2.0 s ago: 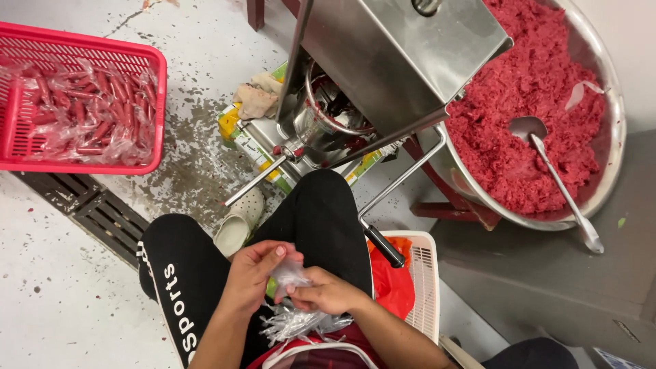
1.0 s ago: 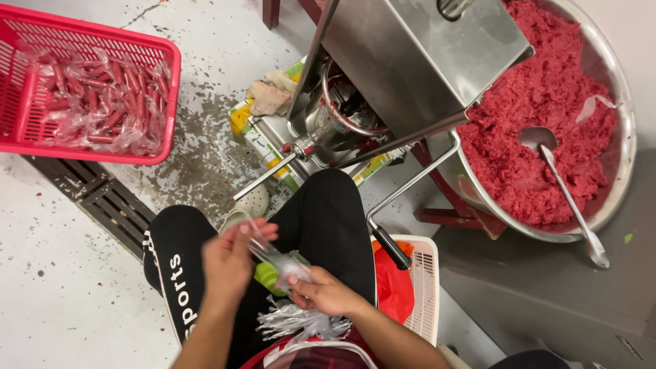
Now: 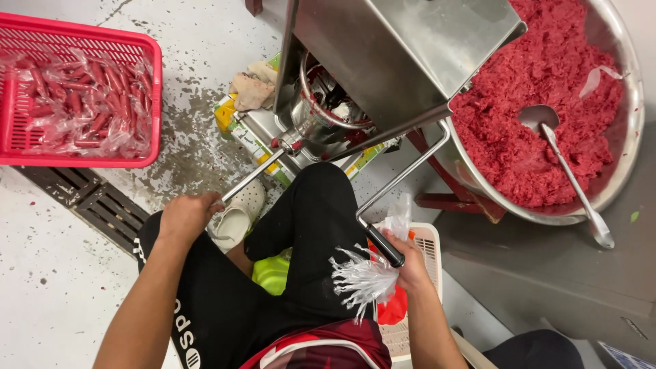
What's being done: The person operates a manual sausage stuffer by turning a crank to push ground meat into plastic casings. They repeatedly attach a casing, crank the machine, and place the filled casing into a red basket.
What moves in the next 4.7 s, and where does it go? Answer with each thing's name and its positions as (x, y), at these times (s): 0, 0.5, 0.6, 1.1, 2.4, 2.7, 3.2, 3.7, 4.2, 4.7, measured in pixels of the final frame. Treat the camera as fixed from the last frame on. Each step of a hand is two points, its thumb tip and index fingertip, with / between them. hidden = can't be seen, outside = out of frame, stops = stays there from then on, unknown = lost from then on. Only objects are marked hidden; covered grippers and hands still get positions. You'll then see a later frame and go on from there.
bundle of clear plastic casings: (373, 272) (370, 266) (370, 267) (383, 273) (392, 270) (419, 295) (434, 296) (393, 216) (312, 296) (303, 306)
metal crank with black handle: (383, 192) (383, 192) (384, 192) (380, 190) (384, 202) (392, 230) (406, 222) (410, 164) (439, 136) (439, 136)
plastic sausage casing: (215, 213) (207, 201) (209, 200) (242, 187) (253, 179) (247, 185) (225, 203) (182, 174) hidden hidden
left hand: (218, 209)/(216, 199) (202, 204)/(201, 197) (203, 203)/(202, 195) (243, 185)/(240, 196) (257, 179)/(261, 188) (251, 180)/(257, 191) (243, 188)/(236, 202) (183, 175)/(184, 181) (309, 253)/(318, 232) (290, 259)/(319, 249)
right hand: (387, 232)/(379, 235) (382, 228)/(376, 239) (383, 230)/(377, 241) (384, 266)/(384, 278) (387, 273)/(387, 249) (415, 289)/(412, 264) (450, 286)/(443, 290) (431, 193)/(412, 192) (320, 248)/(304, 253) (293, 296)/(293, 302)

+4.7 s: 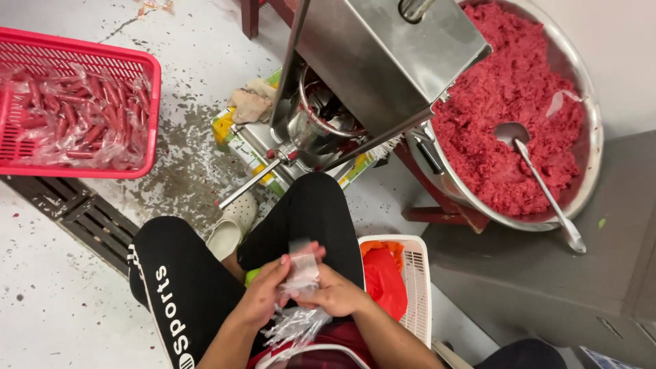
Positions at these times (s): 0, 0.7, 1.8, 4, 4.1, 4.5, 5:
bundle of clear plastic casings: (299, 302) (293, 309) (338, 285) hidden hidden (485, 283) (376, 262)
metal crank with black handle: (422, 144) (422, 144) (422, 144) hidden hidden (453, 202) (385, 165)
plastic sausage casing: hidden (272, 242) (206, 252) (220, 212) (215, 216) (235, 197) (132, 143)
left hand: (287, 257)/(314, 249) (267, 232)/(284, 241) (212, 221)/(218, 203) (245, 195)/(246, 195) (242, 195)/(245, 196) (240, 198)/(234, 208) (145, 159)/(129, 163)
right hand: (290, 292)/(290, 298) (287, 293)/(277, 299) (338, 261)/(334, 275) unknown

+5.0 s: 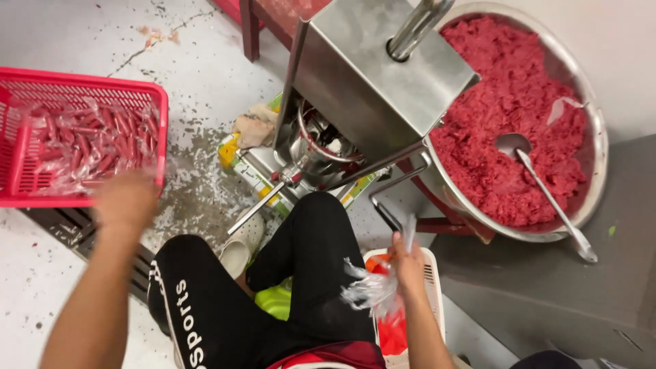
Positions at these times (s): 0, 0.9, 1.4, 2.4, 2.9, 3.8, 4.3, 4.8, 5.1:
bundle of clear plastic casings: (381, 282) (298, 338) (295, 341) (415, 208) (466, 290) (549, 138) (550, 146) (378, 256) (379, 281)
metal crank with black handle: (384, 189) (390, 181) (390, 181) (390, 179) (432, 216) (511, 114) (507, 112) (383, 209) (400, 199)
plastic sausage casing: hidden hidden (257, 281) (237, 224) (266, 205) (229, 237) (227, 243) (151, 214) hidden
left hand: (155, 191)/(140, 195) (286, 275)/(286, 276) (234, 258)/(254, 255) (246, 219)/(244, 222) (259, 212)/(257, 211) (253, 215)/(257, 227) (249, 217)/(249, 233) (178, 203)/(171, 206) (263, 237)/(260, 220)
right hand: (394, 233)/(390, 248) (283, 300)/(284, 311) (291, 307)/(284, 322) (406, 218)/(409, 206) (474, 320)/(476, 277) (548, 120)/(568, 128) (549, 110)/(569, 127) (372, 244)/(393, 232) (392, 263)/(383, 255)

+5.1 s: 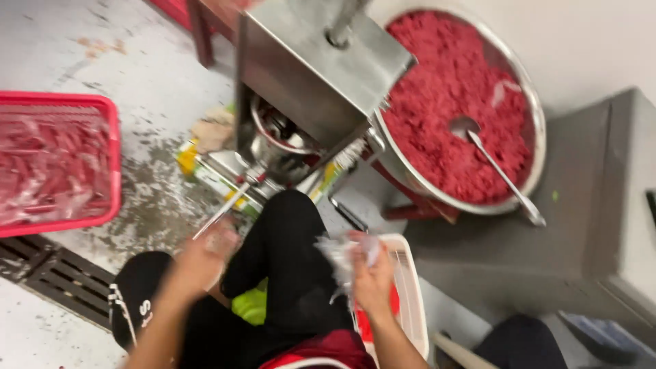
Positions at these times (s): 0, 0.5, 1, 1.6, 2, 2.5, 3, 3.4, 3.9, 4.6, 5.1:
bundle of clear plastic casings: (348, 261) (306, 322) (299, 319) (307, 328) (375, 265) (377, 195) (364, 204) (363, 205) (361, 203) (470, 222) (430, 134)
metal crank with black handle: (340, 184) (340, 184) (340, 184) (340, 184) (340, 184) (349, 166) (348, 168) (348, 170) (347, 169) (418, 166) (421, 145)
plastic sausage casing: hidden hidden (258, 262) (177, 282) (169, 241) (190, 249) (163, 250) (178, 246) (182, 246) (219, 212) (209, 229)
left hand: (229, 235)/(225, 219) (290, 257)/(310, 252) (241, 245)/(258, 247) (157, 232)/(160, 228) (168, 244)/(164, 235) (198, 248)/(198, 236) (166, 250)/(168, 241) (172, 250)/(176, 240) (185, 250)/(188, 240) (214, 226)/(212, 223) (224, 215)/(229, 226)
right hand: (358, 241)/(350, 236) (296, 292)/(288, 306) (280, 299)/(276, 308) (297, 310)/(292, 316) (384, 236)/(375, 243) (369, 196)/(373, 193) (351, 203)/(358, 199) (349, 202)/(358, 197) (349, 202)/(357, 196) (469, 226)/(484, 212) (427, 132)/(434, 135)

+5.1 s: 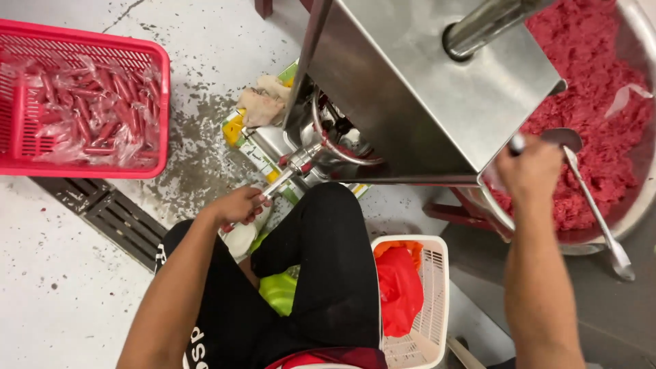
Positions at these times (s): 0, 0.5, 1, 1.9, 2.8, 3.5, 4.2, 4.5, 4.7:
bundle of clear plastic casings: (516, 147) (494, 161) (641, 182) (329, 333) (309, 345) (350, 333) (388, 248) (376, 273) (372, 273)
metal crank with black handle: (502, 164) (478, 166) (587, 130) (403, 203) (403, 203) (403, 203) (400, 213) (394, 230) (397, 233)
plastic sausage casing: (246, 208) (226, 224) (234, 218) hidden hidden hidden hidden hidden hidden
plastic sausage casing: hidden hidden hidden hidden (287, 294) (211, 224) (260, 199) (228, 219) (233, 223)
left hand: (262, 196)/(266, 207) (248, 209)/(251, 220) (227, 226)/(226, 230) (318, 295)/(335, 269) (278, 302)/(288, 265) (210, 221)/(206, 212) (262, 200)/(258, 203) (233, 222)/(232, 210) (242, 208)/(245, 222)
right hand: (511, 144)/(520, 149) (460, 165)/(481, 168) (654, 145)/outside (340, 307)/(333, 297) (299, 306)/(295, 317) (354, 302)/(353, 312) (379, 255)/(391, 243) (367, 280)/(386, 268) (363, 280)/(384, 272)

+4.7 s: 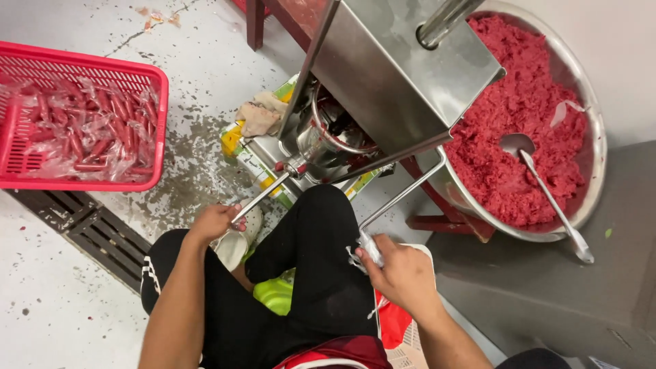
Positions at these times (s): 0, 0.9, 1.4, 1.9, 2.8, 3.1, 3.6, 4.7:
bundle of clear plastic casings: (369, 249) (575, 137) (458, 195) (390, 235) (545, 205) (366, 295) (337, 301) (299, 279)
metal crank with black handle: (390, 204) (542, 125) (432, 184) (397, 199) (515, 155) (397, 208) (389, 210) (389, 210)
plastic sausage casing: (232, 222) (271, 185) (249, 208) (231, 225) (147, 225) hidden hidden hidden
left hand: (241, 207)/(243, 222) (281, 189)/(267, 193) (274, 194)/(270, 202) (260, 200)/(257, 213) (166, 214)/(179, 204) (212, 208)/(202, 188) (350, 299)/(332, 233) (292, 303)/(294, 310)
right hand: (361, 254)/(379, 249) (582, 115)/(596, 121) (413, 185)/(419, 195) (376, 227)/(391, 250) (561, 221)/(554, 221) (397, 254)/(383, 255) (368, 263)/(337, 274) (324, 281)/(283, 271)

